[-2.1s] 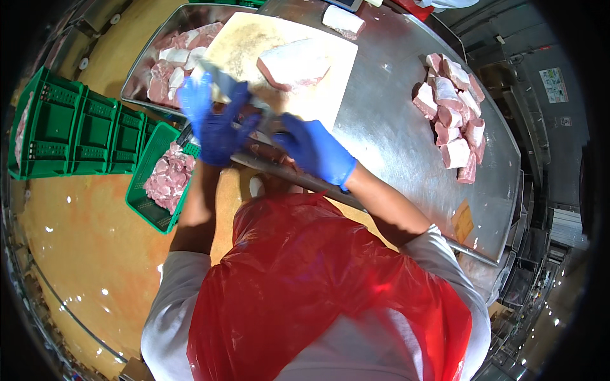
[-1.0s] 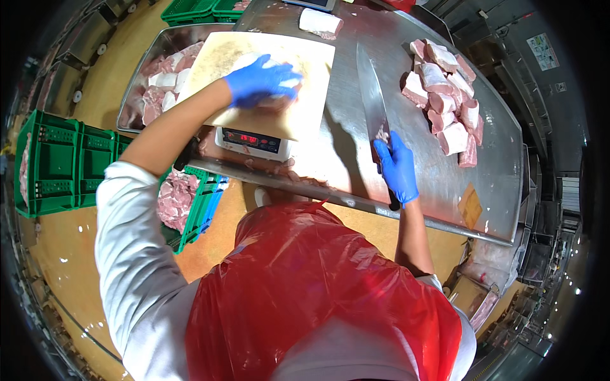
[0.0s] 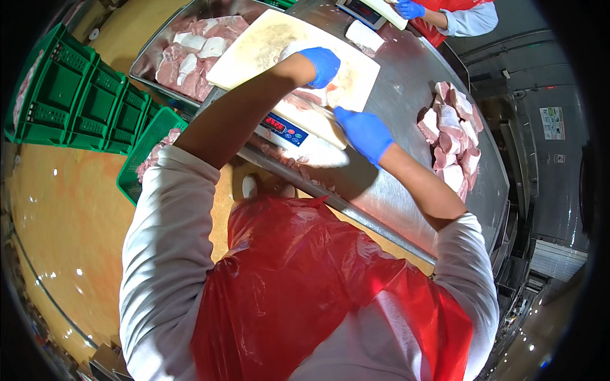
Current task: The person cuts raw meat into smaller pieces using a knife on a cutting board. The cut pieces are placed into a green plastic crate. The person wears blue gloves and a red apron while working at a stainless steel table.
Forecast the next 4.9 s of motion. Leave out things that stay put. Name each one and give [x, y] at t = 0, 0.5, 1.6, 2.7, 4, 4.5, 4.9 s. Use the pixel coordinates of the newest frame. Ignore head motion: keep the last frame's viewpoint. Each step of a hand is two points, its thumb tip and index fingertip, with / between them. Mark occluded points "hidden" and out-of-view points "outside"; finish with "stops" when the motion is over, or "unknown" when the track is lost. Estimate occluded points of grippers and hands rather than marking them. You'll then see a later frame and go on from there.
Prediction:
large black-handled knife: [324, 112] [319, 129] [295, 20] [399, 233] [392, 155] [271, 76] [369, 110]
fat-capped pork loin piece: [305, 81] [313, 69] [247, 37] hidden hidden hidden hidden
fat-capped pork loin piece: [450, 178] [450, 178] [450, 178] [450, 178] [296, 70] [286, 62] [290, 67]
left hand: [320, 79]/[319, 76] [300, 115]/[302, 89] [165, 214]/[171, 217] [423, 161]/[436, 147] [287, 93]/[270, 73] [291, 106]/[287, 106] [268, 113]/[263, 116]
right hand: [341, 125]/[340, 116] [332, 152]/[332, 146] [295, 17]/[291, 13] [388, 237]/[386, 235] [384, 167]/[385, 164] [299, 99]/[302, 87] [394, 119]/[393, 113]

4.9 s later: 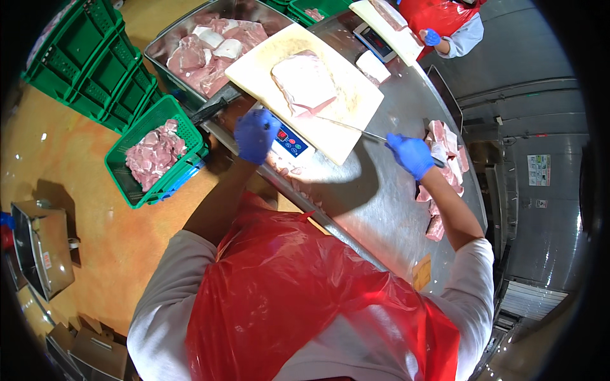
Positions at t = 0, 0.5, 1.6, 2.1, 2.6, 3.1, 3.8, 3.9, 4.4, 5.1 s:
large black-handled knife: [367, 134] [298, 100] [364, 159] [289, 60] [348, 153] [293, 153] [405, 138] [406, 148] [350, 146] [315, 123]
fat-capped pork loin piece: [304, 83] [304, 83] [311, 84] [340, 87] [328, 95] [336, 90] [332, 88] [332, 87] [314, 88] [321, 87]
left hand: [275, 119]/[270, 121] [293, 125]/[289, 121] [318, 88]/[327, 61] [328, 91]/[353, 84] [339, 85]/[358, 74] [252, 99]/[261, 83] [333, 98]/[338, 67] [331, 106]/[351, 82] [283, 98]/[290, 82] [293, 100]/[293, 90]
right hand: [388, 146]/[389, 140] [320, 114]/[319, 107] [381, 177]/[386, 177] [302, 96]/[301, 89] [363, 180]/[366, 174] [310, 184]/[311, 176] [398, 163]/[395, 167] [399, 171]/[396, 176] [354, 172]/[358, 169] [328, 151]/[332, 144]

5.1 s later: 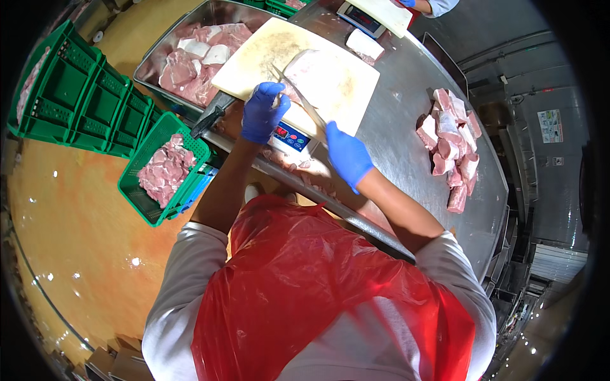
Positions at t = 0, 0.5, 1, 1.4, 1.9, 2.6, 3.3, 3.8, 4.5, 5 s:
large black-handled knife: [313, 114] [312, 85] [352, 146] [404, 126] [395, 139] [419, 197] [420, 246] [413, 239] [404, 179] [414, 151]
fat-capped pork loin piece: [311, 76] [311, 76] [311, 76] [311, 76] [319, 79] [371, 24] hidden hidden hidden hidden
long pork loin piece: [448, 148] [448, 148] [448, 148] [448, 148] [448, 148] [448, 148] [440, 121] [420, 136] [325, 88] [322, 90]
thin pork trimming: [289, 95] [283, 89] [229, 110] hidden hidden hidden hidden hidden hidden hidden
left hand: [285, 95]/[283, 86] [289, 94]/[281, 89] [222, 112]/[215, 116] [220, 66]/[208, 48] [331, 93]/[331, 53] [384, 35]/[382, 29] [426, 130]/[435, 122] [415, 125]/[406, 128] [287, 110]/[294, 93] [331, 68]/[326, 52]
right hand: [330, 141]/[333, 133] [329, 122]/[335, 113] [377, 175]/[379, 164] [394, 151]/[396, 152] [389, 165]/[389, 168] [409, 212]/[410, 216] [409, 259]/[409, 260] [403, 252]/[404, 252] [397, 193]/[397, 196] [402, 170]/[401, 173]

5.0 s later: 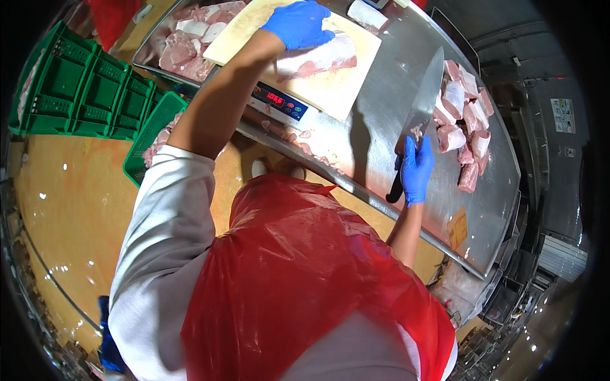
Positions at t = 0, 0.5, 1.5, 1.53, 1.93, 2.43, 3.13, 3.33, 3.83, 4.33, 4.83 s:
large black-handled knife: [419, 119] [353, 94] [313, 78] [300, 73] [356, 132] [370, 54] [321, 49] [319, 84] [333, 63] [357, 133] [293, 77]
thin pork trimming: hidden hidden [284, 85] [283, 84] [207, 102] hidden hidden hidden hidden hidden hidden
pink pork slice: hidden hidden hidden hidden hidden hidden hidden hidden [294, 77] [273, 81] [287, 93]
left hand: [323, 32]/[317, 17] [284, 78]/[275, 77] [287, 87]/[282, 80] [288, 88]/[284, 82] [204, 110]/[199, 112] [276, 36]/[281, 27] [268, 85]/[267, 77] [242, 92]/[241, 83] [302, 70]/[296, 65] [264, 84]/[255, 81] [275, 99]/[269, 103]
right hand: [407, 139]/[406, 142] [357, 129]/[360, 125] [338, 115]/[339, 105] [326, 107]/[327, 97] [375, 154]/[377, 145] [362, 59]/[359, 53] [321, 76]/[329, 72] [340, 114]/[345, 106] [338, 97]/[347, 96] [382, 159]/[379, 147] [321, 112]/[321, 100]

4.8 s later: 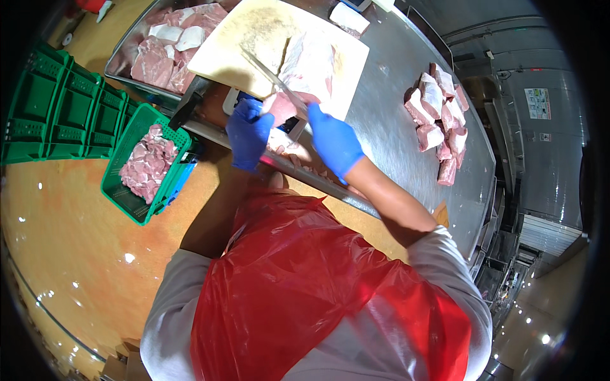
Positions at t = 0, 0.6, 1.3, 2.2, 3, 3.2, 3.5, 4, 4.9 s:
large black-handled knife: [286, 90] [289, 100] [373, 103] [314, 52] [378, 111] [385, 84] [370, 93] [290, 63] [345, 83]
long pork loin piece: [309, 69] [309, 69] [309, 69] [309, 69] [309, 69] [330, 60] [321, 49] [318, 54] [318, 54]
pink pork slice: [280, 107] [250, 112] hidden hidden hidden hidden hidden hidden hidden
thin fatty pork strip: hidden hidden hidden hidden hidden hidden hidden [295, 78] [311, 81]
left hand: [268, 114]/[262, 118] [234, 123]/[236, 108] [200, 71]/[195, 50] [291, 89]/[286, 70] [270, 107]/[270, 99] [338, 105]/[343, 95] [310, 82]/[312, 78] [296, 82]/[293, 77] [313, 87]/[311, 77]
right hand: [315, 126]/[316, 114] [310, 139]/[314, 125] [368, 120]/[361, 116] [329, 77]/[334, 71] [398, 130]/[401, 122] [388, 112]/[393, 111] [374, 120]/[379, 119] [320, 87]/[321, 81] [363, 112]/[368, 107]

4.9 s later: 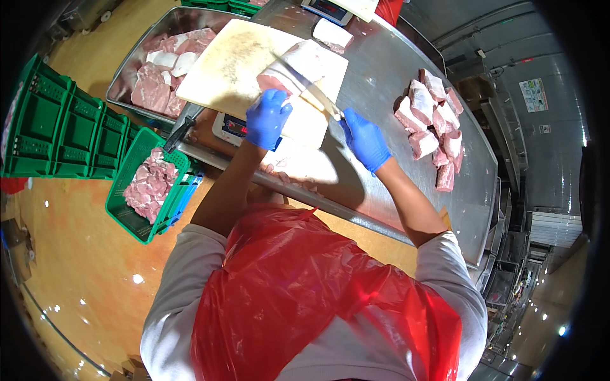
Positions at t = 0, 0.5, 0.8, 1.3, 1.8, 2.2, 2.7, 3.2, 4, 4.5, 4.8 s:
large black-handled knife: [322, 98] [263, 82] [330, 134] [275, 93] [369, 119] [400, 96] [367, 102] [317, 45] [358, 123] [412, 216] [409, 234]
long pork loin piece: [293, 70] [293, 70] [293, 70] [293, 70] [293, 70] [293, 70] [293, 70] [278, 73] [178, 51] hidden hidden
thin fatty pork strip: [289, 99] [276, 103] [245, 95] [255, 116] [109, 159] hidden hidden hidden hidden hidden hidden
left hand: [291, 105]/[288, 95] [279, 103]/[275, 95] [242, 103]/[239, 103] [246, 123]/[245, 116] [117, 173]/[115, 165] [124, 92]/[124, 81] [249, 88]/[251, 77] [274, 70]/[282, 69] [324, 63]/[325, 54] [401, 154]/[404, 144] [411, 156]/[413, 138]
right hand: [342, 124]/[347, 119] [287, 103]/[286, 95] [354, 159]/[353, 150] [297, 118]/[298, 107] [368, 149]/[371, 146] [387, 118]/[387, 117] [361, 126]/[360, 125] [314, 62]/[306, 54] [356, 135]/[351, 129] [406, 219]/[402, 218] [403, 240]/[399, 239]

